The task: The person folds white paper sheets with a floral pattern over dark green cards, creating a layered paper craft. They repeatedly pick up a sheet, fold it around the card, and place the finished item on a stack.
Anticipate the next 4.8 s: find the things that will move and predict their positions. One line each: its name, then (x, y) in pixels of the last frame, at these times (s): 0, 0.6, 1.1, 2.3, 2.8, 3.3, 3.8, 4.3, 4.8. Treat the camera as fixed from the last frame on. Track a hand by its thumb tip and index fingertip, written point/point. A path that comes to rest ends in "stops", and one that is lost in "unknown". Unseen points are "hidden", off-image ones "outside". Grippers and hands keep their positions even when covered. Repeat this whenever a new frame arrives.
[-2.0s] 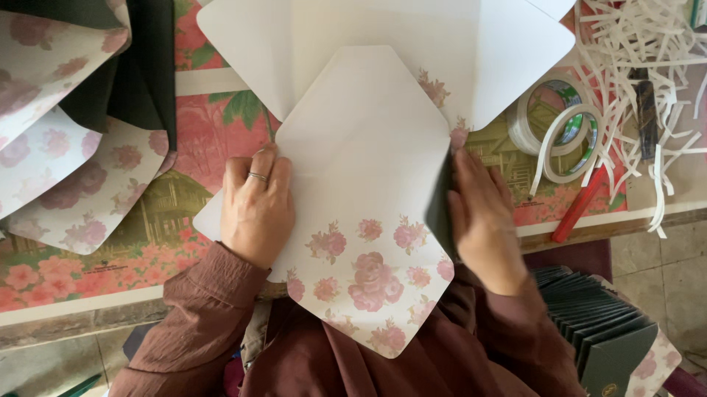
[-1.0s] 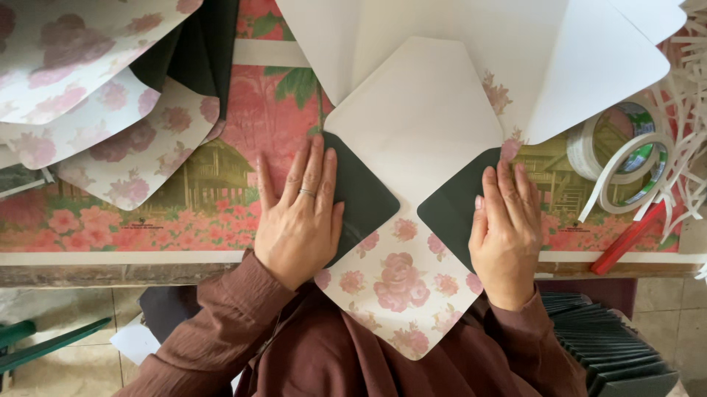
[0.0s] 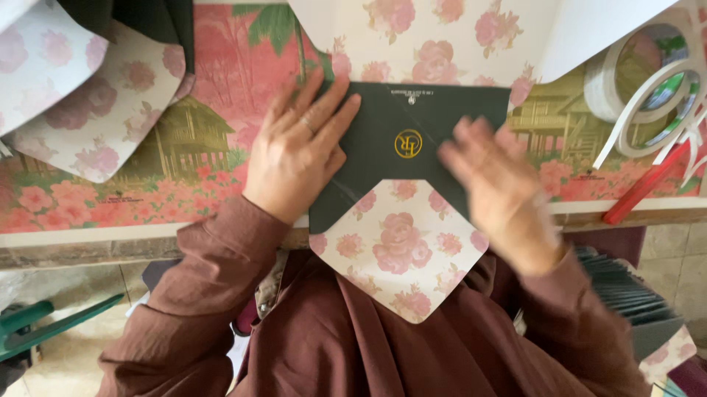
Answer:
green envelope with floral lining: (407, 176) (454, 147) outside outside stops
green envelope with floral lining: (433, 28) (433, 28) outside (395, 180) (399, 174) (388, 185) (400, 183) (401, 180) (404, 198)
left hand: (328, 144)/(359, 105) (339, 189)/(331, 132) (430, 135)/(481, 105) (305, 146)/(311, 152) (305, 145)/(310, 140) (298, 159)/(311, 148) (313, 187)/(323, 142) (324, 165)/(313, 97) (335, 158)/(365, 125)
right hand: (474, 172)/(449, 153) (521, 199)/(558, 162) outside (523, 141)/(526, 121) (528, 154)/(523, 130) (511, 188)/(519, 144) (489, 172)/(492, 144) (489, 159)/(514, 100) (475, 178)/(455, 164)

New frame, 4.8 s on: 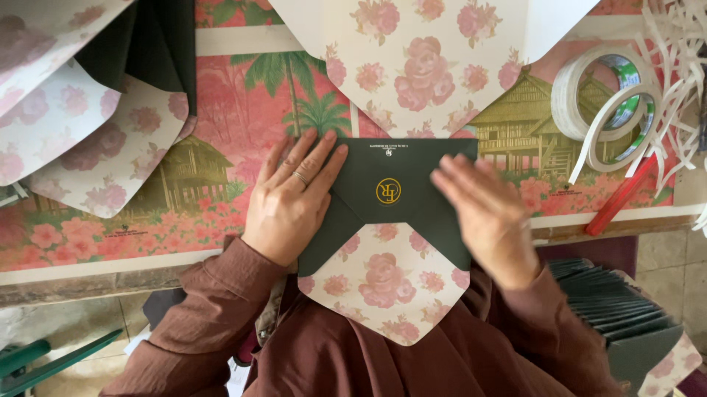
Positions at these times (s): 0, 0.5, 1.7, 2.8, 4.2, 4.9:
green envelope with floral lining: (389, 221) (394, 213) (56, 12) stops
green envelope with floral lining: (425, 33) (425, 33) (419, 202) (444, 194) (432, 201) (411, 230)
left hand: (323, 187)/(348, 156) (312, 227)/(299, 172) (321, 194)/(338, 116) (313, 196)/(300, 152) (333, 170)/(369, 144) (332, 219)/(317, 188)
right hand: (454, 199)/(434, 186) (451, 245)/(434, 242) (517, 168)/(528, 142) (498, 193)/(502, 163) (491, 175)/(499, 128) (474, 222)/(463, 214)

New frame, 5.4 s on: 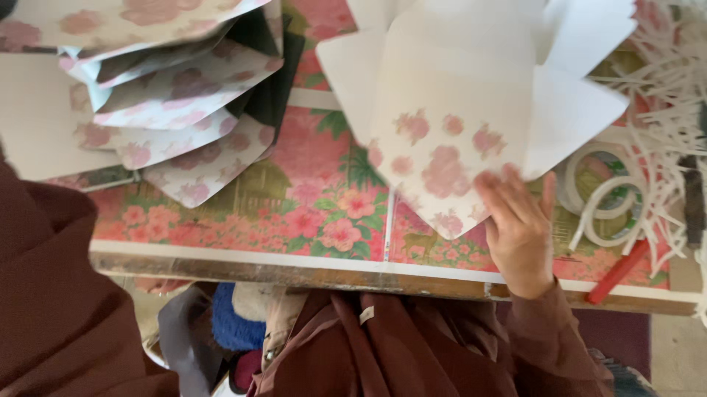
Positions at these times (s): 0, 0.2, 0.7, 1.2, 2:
green envelope with floral lining: (455, 105) (457, 151) (425, 219) (421, 211) (417, 211)
left hand: (44, 125)/(47, 121) (161, 63)/(180, 77) (341, 206)/(356, 185) (344, 192)/(350, 190) (353, 217)/(354, 176)
right hand: (494, 213)/(485, 186) (485, 271)/(479, 242) (504, 210)/(512, 185) (505, 195)/(497, 182) (478, 218)/(482, 199)

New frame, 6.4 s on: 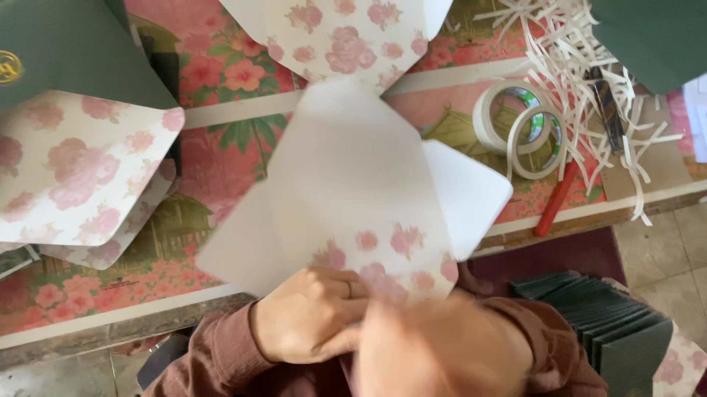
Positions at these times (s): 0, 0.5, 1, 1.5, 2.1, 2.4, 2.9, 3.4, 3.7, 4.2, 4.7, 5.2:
green envelope with floral lining: (359, 210) (360, 223) (357, 222) (359, 220) (364, 218) (361, 240) (365, 231) (160, 76) (16, 69) stops
green envelope with floral lining: (345, 28) (345, 28) (345, 28) (345, 28) (345, 28) (345, 28) (345, 28) (345, 28) outside (305, 214) (339, 221) (333, 220)
left hand: (366, 325)/(357, 315) (264, 207)/(269, 198) (253, 203)/(270, 204) (261, 233)/(268, 200) (283, 212)/(275, 165) (282, 202)/(297, 171) (283, 248)/(300, 222) outside outside (296, 266)/(319, 227) (245, 226)/(252, 214) (237, 212)/(250, 219)
right hand: (373, 353)/(330, 349) (437, 164)/(426, 155) (489, 183)/(478, 178) (428, 196)/(418, 173) (418, 187)/(413, 138) (415, 185)/(391, 164) (397, 235)/(377, 224) (428, 147)/(426, 122) (394, 88)/(372, 84) (394, 314)/(376, 307) (429, 169)/(408, 143) (461, 160)/(447, 164)

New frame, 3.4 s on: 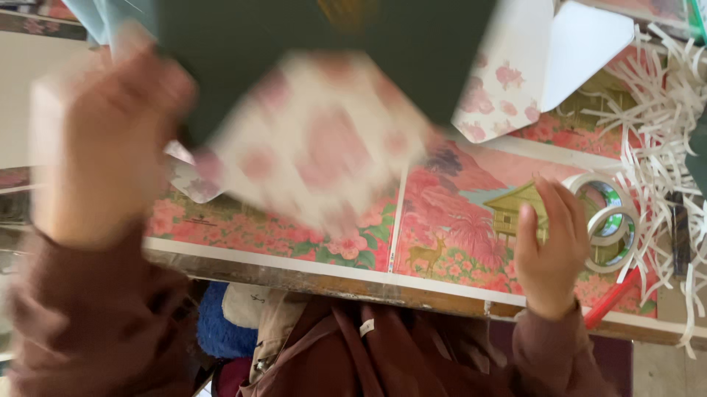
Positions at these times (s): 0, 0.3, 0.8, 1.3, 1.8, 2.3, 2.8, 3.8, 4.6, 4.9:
green envelope with floral lining: (326, 77) (209, 33) stops
green envelope with floral lining: (503, 77) (487, 38) (470, 223) (433, 244) (432, 240) (450, 226) (446, 235) (423, 235) stops
left hand: (185, 95)/(184, 104) outside (414, 271)/(450, 245) (327, 221)/(338, 214) (340, 208)/(346, 217) (316, 208)/(337, 198) (368, 229)/(375, 201) (369, 232)/(364, 193) (376, 209)/(364, 186) (360, 199)/(363, 195)
right hand: (528, 210)/(536, 189) (506, 151)/(490, 142) (471, 347)/(445, 337) (507, 230)/(497, 201) (546, 232)/(529, 231) (486, 241)/(490, 218) (483, 239)/(486, 222) stops

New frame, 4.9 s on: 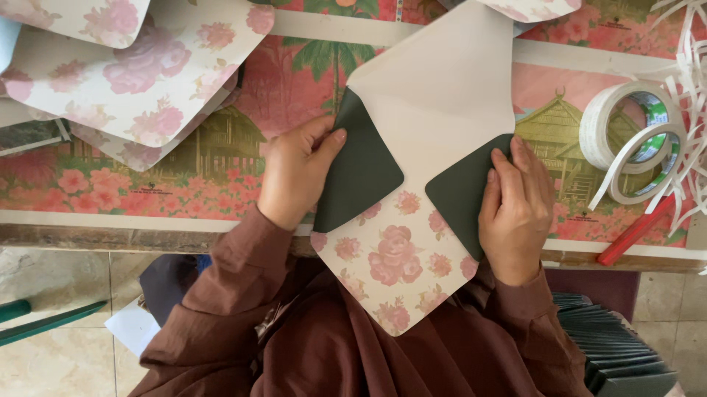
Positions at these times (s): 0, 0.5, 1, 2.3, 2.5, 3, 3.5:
green envelope with floral lining: (415, 176) (417, 176) (412, 181) (409, 196) (407, 202) outside outside
green envelope with floral lining: (530, 8) (530, 8) (530, 8) (530, 8) (530, 8) outside (444, 178)
left hand: (340, 136)/(345, 131) (349, 106)/(348, 110) (339, 187)/(348, 145) (343, 203)/(352, 157) (327, 206)/(321, 158) outside (374, 193)/(402, 145)
right hand: (496, 173)/(495, 159) (493, 176)/(494, 159) (495, 175)/(491, 162) (461, 205)/(454, 174) (465, 205)/(464, 176) (537, 56)/(519, 33) (462, 303)/(452, 290)

